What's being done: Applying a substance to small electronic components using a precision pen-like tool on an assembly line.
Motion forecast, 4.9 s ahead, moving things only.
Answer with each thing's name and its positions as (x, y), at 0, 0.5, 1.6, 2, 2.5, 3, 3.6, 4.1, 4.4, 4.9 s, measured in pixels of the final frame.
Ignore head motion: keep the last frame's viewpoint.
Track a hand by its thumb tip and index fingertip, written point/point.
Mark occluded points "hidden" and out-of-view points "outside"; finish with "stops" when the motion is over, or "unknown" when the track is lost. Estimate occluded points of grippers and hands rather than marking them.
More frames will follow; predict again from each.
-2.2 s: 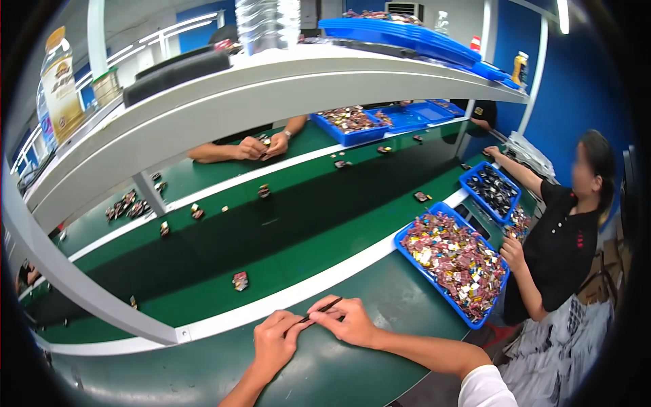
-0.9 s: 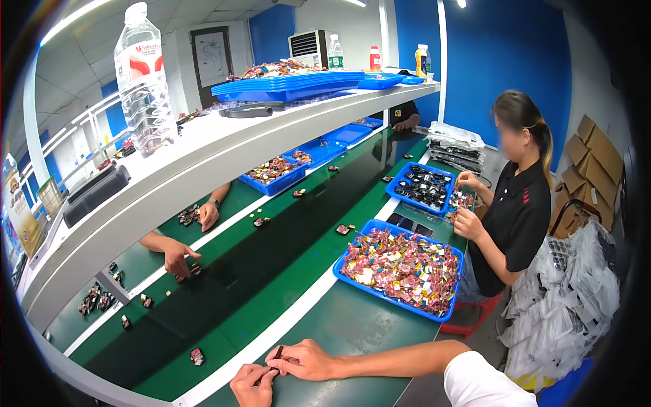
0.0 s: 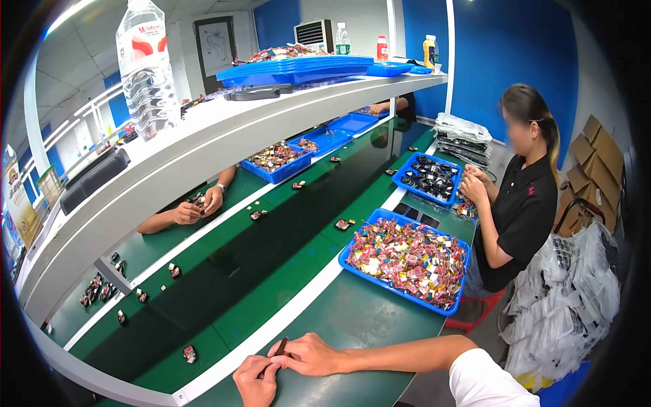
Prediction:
black tweezers: (279, 350) (277, 348) (276, 347) (284, 340) (280, 339) (281, 337) (285, 330) stops
small black and pink electronic component: (344, 224) (344, 224) (344, 224) (344, 224) (344, 224) (344, 224) (344, 224) (311, 250) (307, 254) (274, 311)
right hand: (276, 359)/(273, 352) (276, 355)/(273, 351) (275, 358)/(272, 350) (277, 350)/(279, 348) (275, 354)/(276, 349) (277, 350)/(276, 343) (276, 344)/(274, 342) (276, 345)/(275, 343) (275, 346)/(275, 345) (271, 340)/(273, 337)

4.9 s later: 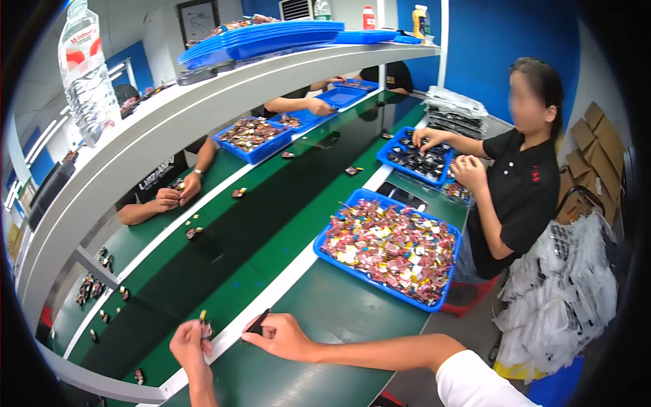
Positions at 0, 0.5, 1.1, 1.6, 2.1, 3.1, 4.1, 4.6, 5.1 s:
black tweezers: (256, 324) (267, 315) (270, 310) (273, 309) (273, 329) (275, 323) (272, 323) (277, 336) (278, 338)
small black and pink electronic component: (205, 329) (228, 352) (211, 352) (196, 350) (204, 354) hidden (200, 353) (201, 354) (207, 357)
left hand: (195, 322)/(201, 324) (228, 344)/(229, 344) (230, 348)/(231, 344) (237, 343)/(237, 339) (244, 343)/(241, 339) unknown
right hand: (246, 334)/(249, 330) (256, 326)/(258, 322) (260, 319)/(264, 317) (268, 314)/(270, 308) (267, 336)/(269, 330) (268, 329)/(268, 324) (264, 332)/(264, 327) (266, 344)/(267, 342) (267, 346)/(269, 344)

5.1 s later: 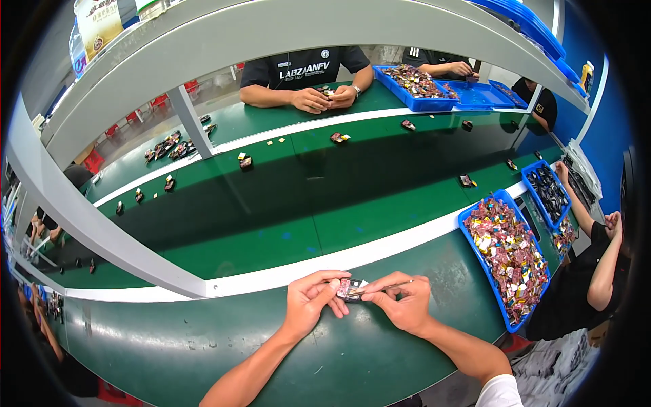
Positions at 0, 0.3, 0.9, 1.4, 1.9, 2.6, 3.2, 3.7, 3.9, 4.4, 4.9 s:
black tweezers: (384, 290) (384, 289) (384, 284) (383, 285) (384, 290) (384, 290) (384, 296) (383, 303) stops
left hand: (337, 282)/(348, 276) (339, 284)/(349, 275) (340, 284)/(347, 274) (340, 284)/(347, 277) (339, 278)/(343, 270) (341, 277)/(345, 270) (343, 281)/(347, 271) (350, 284)/(349, 274) stops

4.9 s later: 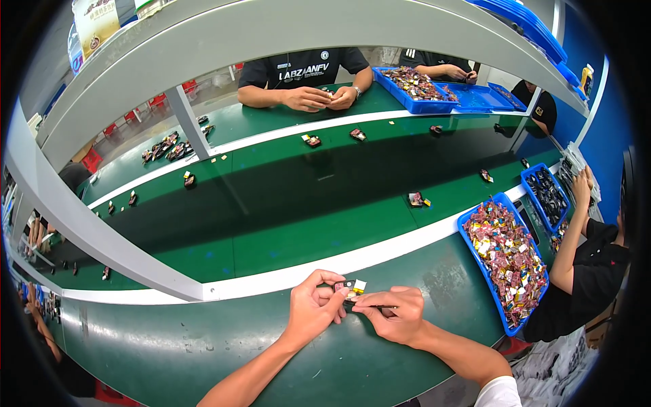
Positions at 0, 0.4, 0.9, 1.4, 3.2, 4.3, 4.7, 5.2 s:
black tweezers: (377, 306) (379, 304) (380, 303) (380, 301) (360, 297) (401, 268) (395, 271) (396, 267)
small black and pink electronic component: (348, 293) (348, 291) (349, 292) (349, 293) (224, 224) stops
small black and pink electronic component: (416, 199) (416, 199) (416, 199) (416, 199) (384, 211) (373, 271) (357, 270) (358, 273)
left hand: (347, 290)/(343, 281) (346, 289)/(343, 279) (348, 288)/(345, 280) (347, 289)/(345, 281) (360, 205)/(354, 204) (351, 268)/(350, 265) stops
right hand: (359, 306)/(362, 304) (361, 304)/(365, 302) (362, 303)/(365, 301) (360, 304)/(365, 299) (347, 293)/(354, 288) (384, 271)/(388, 269) stops

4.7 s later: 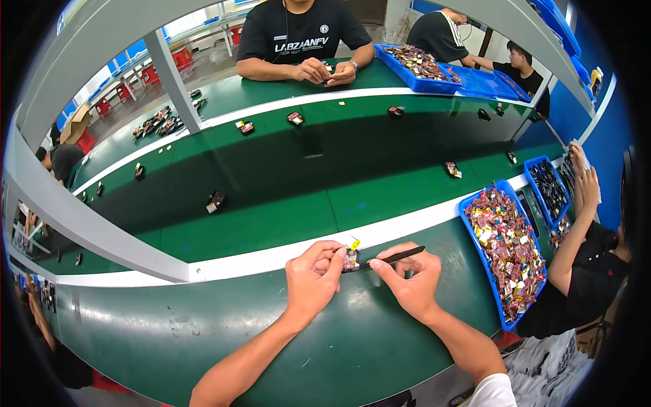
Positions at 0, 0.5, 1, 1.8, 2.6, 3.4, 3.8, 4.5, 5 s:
black tweezers: (392, 258) (393, 254) (399, 253) (392, 260) (389, 263) (386, 276) (378, 279) (368, 267) (369, 272)
small black and pink electronic component: (350, 259) (353, 262) (365, 259) (353, 255) (353, 259) (354, 259) (347, 260) (247, 196) (247, 196)
small black and pink electronic component: (453, 170) (453, 170) (453, 170) (453, 170) (453, 170) (453, 170) (453, 170) (453, 170) (411, 184)
left hand: (344, 252)/(343, 248) (347, 253)/(348, 249) (352, 256)/(356, 247) (343, 251)/(348, 242) (342, 252)/(346, 246) (355, 260)/(351, 249) (349, 260)/(347, 251) (246, 178)/(232, 170) (388, 178)/(385, 172)
right hand: (375, 262)/(382, 256) (377, 259)/(382, 254) (386, 259)/(388, 254) (377, 262)/(381, 257) (372, 268)/(377, 261) (370, 274)/(374, 275) (365, 276)/(366, 277) (358, 265)/(364, 260) (358, 270)/(364, 266)

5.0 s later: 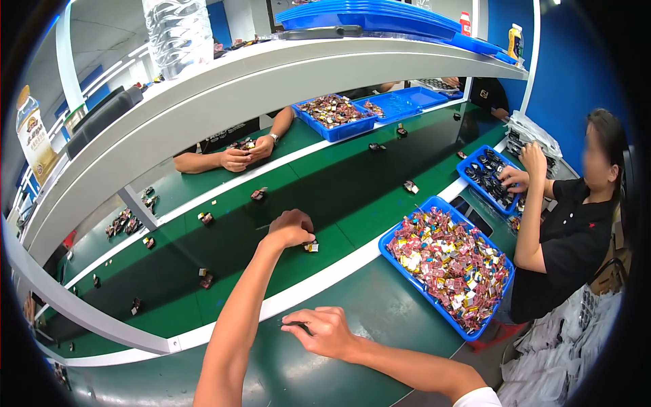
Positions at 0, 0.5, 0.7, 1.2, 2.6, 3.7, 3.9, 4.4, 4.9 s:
black tweezers: (298, 326) (297, 324) (300, 322) (306, 314) (315, 304) (317, 311) (317, 311) (315, 315) (311, 316)
small black and pink electronic component: (309, 244) (288, 261) (266, 289) (261, 315) (270, 317) stops
left hand: (312, 236)/(309, 231) (282, 255)/(280, 255) (265, 281)/(266, 278) (271, 305)/(272, 305) (283, 313)/(282, 310) (279, 312)/(288, 306) stops
right hand: (289, 325)/(291, 321) (287, 327)/(290, 322) (289, 323)/(291, 318) (297, 320)/(301, 318) (304, 308)/(304, 305) (302, 316)/(305, 310) (302, 317)/(305, 312) (300, 320)/(304, 318) (299, 322)/(302, 316)

